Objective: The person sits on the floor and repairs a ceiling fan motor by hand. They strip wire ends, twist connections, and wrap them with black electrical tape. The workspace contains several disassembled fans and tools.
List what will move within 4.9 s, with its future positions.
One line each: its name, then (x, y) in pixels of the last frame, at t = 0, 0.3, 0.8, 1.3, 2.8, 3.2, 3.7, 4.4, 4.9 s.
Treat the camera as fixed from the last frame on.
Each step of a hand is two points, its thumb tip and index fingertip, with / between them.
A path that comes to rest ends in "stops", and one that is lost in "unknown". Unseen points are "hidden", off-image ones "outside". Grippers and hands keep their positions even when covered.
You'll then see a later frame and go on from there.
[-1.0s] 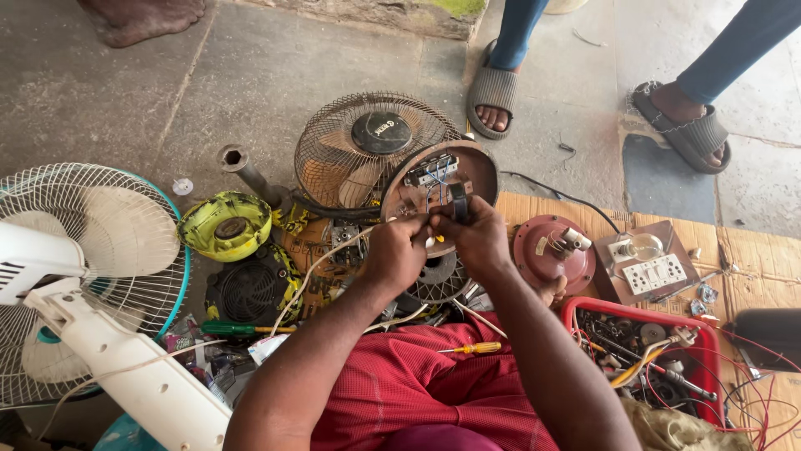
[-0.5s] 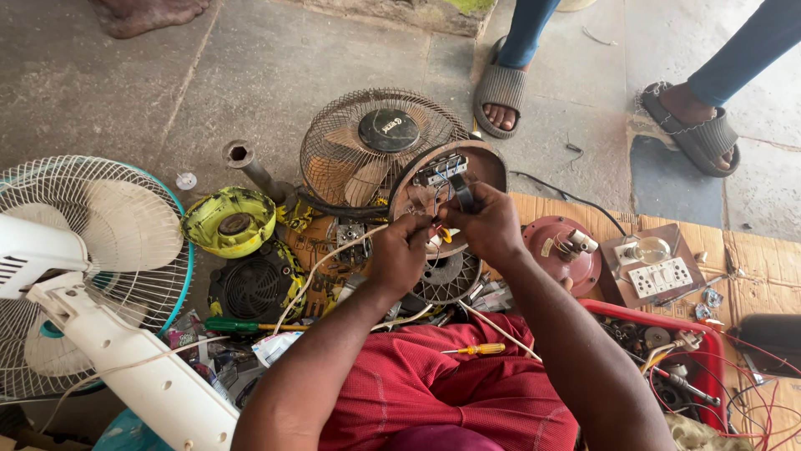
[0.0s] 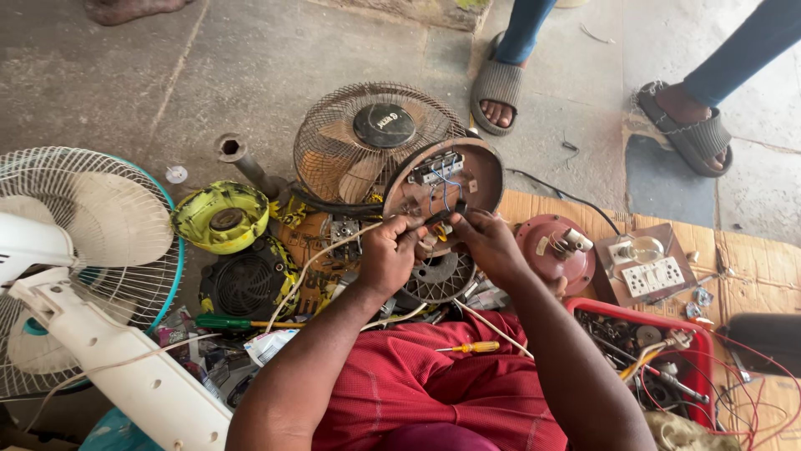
black electrical tape roll: (458, 212) (440, 216) (433, 218) (437, 228) (434, 223) (448, 235) (445, 242) (473, 234) (467, 209)
left hand: (422, 231)/(425, 225) (426, 235)/(431, 229) (425, 228)/(428, 211) (424, 224)/(429, 221) (432, 245)/(436, 236) (424, 230)/(428, 224) (431, 232)/(431, 228) (429, 219)/(424, 208) (439, 224)/(429, 214)
right hand: (455, 220)/(449, 222) (438, 234)/(437, 216) (439, 237)/(431, 218) (452, 246)/(437, 229) (457, 242)/(454, 196) (447, 242)/(445, 232) (444, 250)/(443, 233) (436, 233)/(435, 239) (433, 229)/(432, 214)

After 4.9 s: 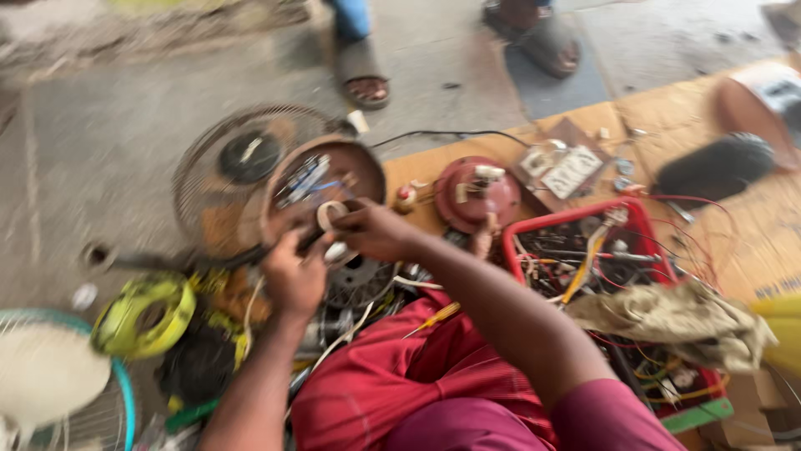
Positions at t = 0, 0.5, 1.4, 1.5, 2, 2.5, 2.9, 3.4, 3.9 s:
black electrical tape roll: (333, 215) (318, 226) (417, 367) (444, 368) (530, 354) (496, 387) stops
left hand: (332, 234)/(319, 228) (317, 229)/(318, 221) (328, 232)/(326, 224) (323, 231)/(321, 225) (284, 277)/(276, 278) (362, 288)/(364, 280) (355, 292)/(354, 290) (354, 277)/(355, 276) (363, 277)/(360, 269)
right hand: (332, 239)/(327, 224) (326, 238)/(320, 217) (425, 352)/(409, 351) (449, 351)/(433, 349) (529, 371)/(534, 328) (429, 315)/(423, 275) (359, 293)/(353, 281) (369, 276)/(380, 275) (437, 216)/(429, 247)

